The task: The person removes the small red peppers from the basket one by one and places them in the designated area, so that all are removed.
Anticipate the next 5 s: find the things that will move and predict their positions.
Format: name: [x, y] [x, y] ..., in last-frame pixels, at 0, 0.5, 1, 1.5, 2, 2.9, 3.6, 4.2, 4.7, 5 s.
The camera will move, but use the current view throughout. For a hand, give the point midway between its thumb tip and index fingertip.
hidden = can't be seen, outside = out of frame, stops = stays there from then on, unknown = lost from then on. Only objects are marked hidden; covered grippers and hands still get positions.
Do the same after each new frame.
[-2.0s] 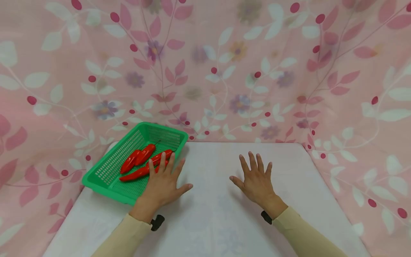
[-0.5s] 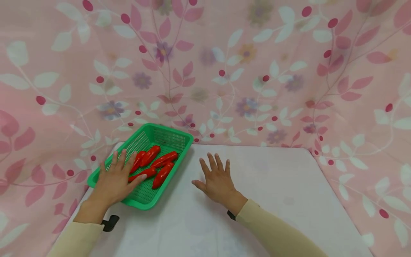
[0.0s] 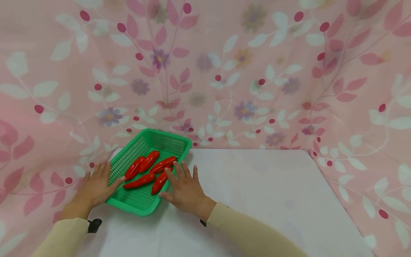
green plastic basket: [147, 171] [161, 174] [179, 175] [199, 183] [207, 183] stops
left hand: [114, 170] [130, 179] [152, 184] [168, 183] [178, 181] stops
right hand: [161, 182] [173, 181] [202, 180] [232, 182] [239, 181] unknown

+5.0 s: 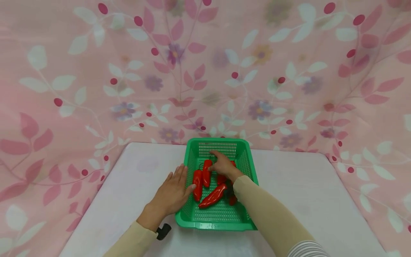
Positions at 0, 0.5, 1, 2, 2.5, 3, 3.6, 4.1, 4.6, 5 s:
small red pepper: [207, 173] [207, 175] [205, 178] [210, 164] [215, 160] [227, 158] [245, 154] [264, 154] [267, 162] [266, 167]
right hand: [207, 160] [204, 163] [199, 169] [206, 155] [212, 151] [224, 148] [242, 145] [262, 145] [265, 155] [264, 160]

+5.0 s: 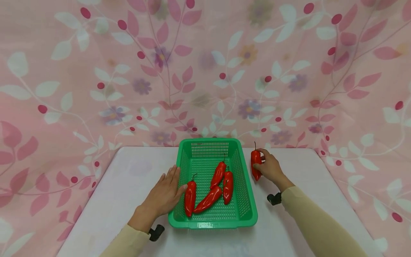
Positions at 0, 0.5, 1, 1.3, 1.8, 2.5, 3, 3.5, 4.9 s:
right hand: [255, 158] [255, 161] [255, 163] [255, 164] [256, 164] [259, 159] [250, 147] [218, 151] [188, 185]

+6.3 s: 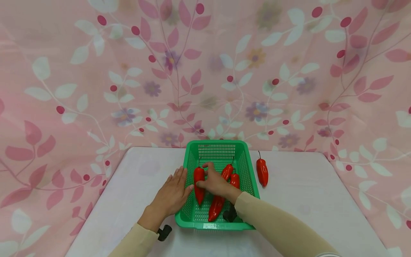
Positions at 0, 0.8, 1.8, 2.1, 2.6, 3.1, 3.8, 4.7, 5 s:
small red pepper: [199, 186] [203, 176] [217, 164] [226, 160] [237, 154] [254, 150] [271, 158] [274, 169] [274, 170]
right hand: [197, 175] [202, 168] [216, 157] [224, 152] [237, 146] [254, 141] [271, 151] [274, 161] [274, 163]

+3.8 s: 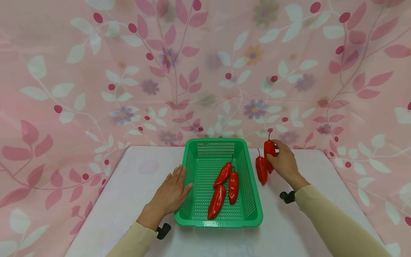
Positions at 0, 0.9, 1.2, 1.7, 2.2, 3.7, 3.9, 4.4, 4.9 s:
small red pepper: [270, 156] [273, 166] stops
small red pepper: [223, 174] [223, 174] [223, 174] [223, 174] [223, 174] [223, 174] [223, 174] [223, 174] [216, 178]
right hand: [270, 149] [273, 159] [273, 161] [273, 163] [273, 165] [238, 148] [229, 151] [221, 160] [214, 163]

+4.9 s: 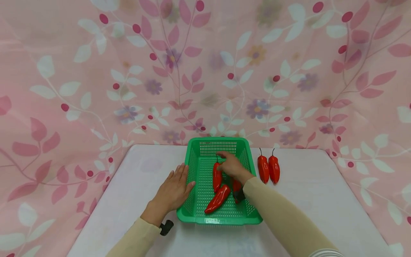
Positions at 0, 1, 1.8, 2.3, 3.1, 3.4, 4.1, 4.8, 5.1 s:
small red pepper: [217, 176] [210, 177] [206, 169] [211, 167] [220, 162] [227, 158] [242, 152] [262, 150] [268, 150]
right hand: [216, 162] [208, 171] [206, 161] [211, 159] [220, 153] [227, 150] [243, 144] [263, 141] [269, 143]

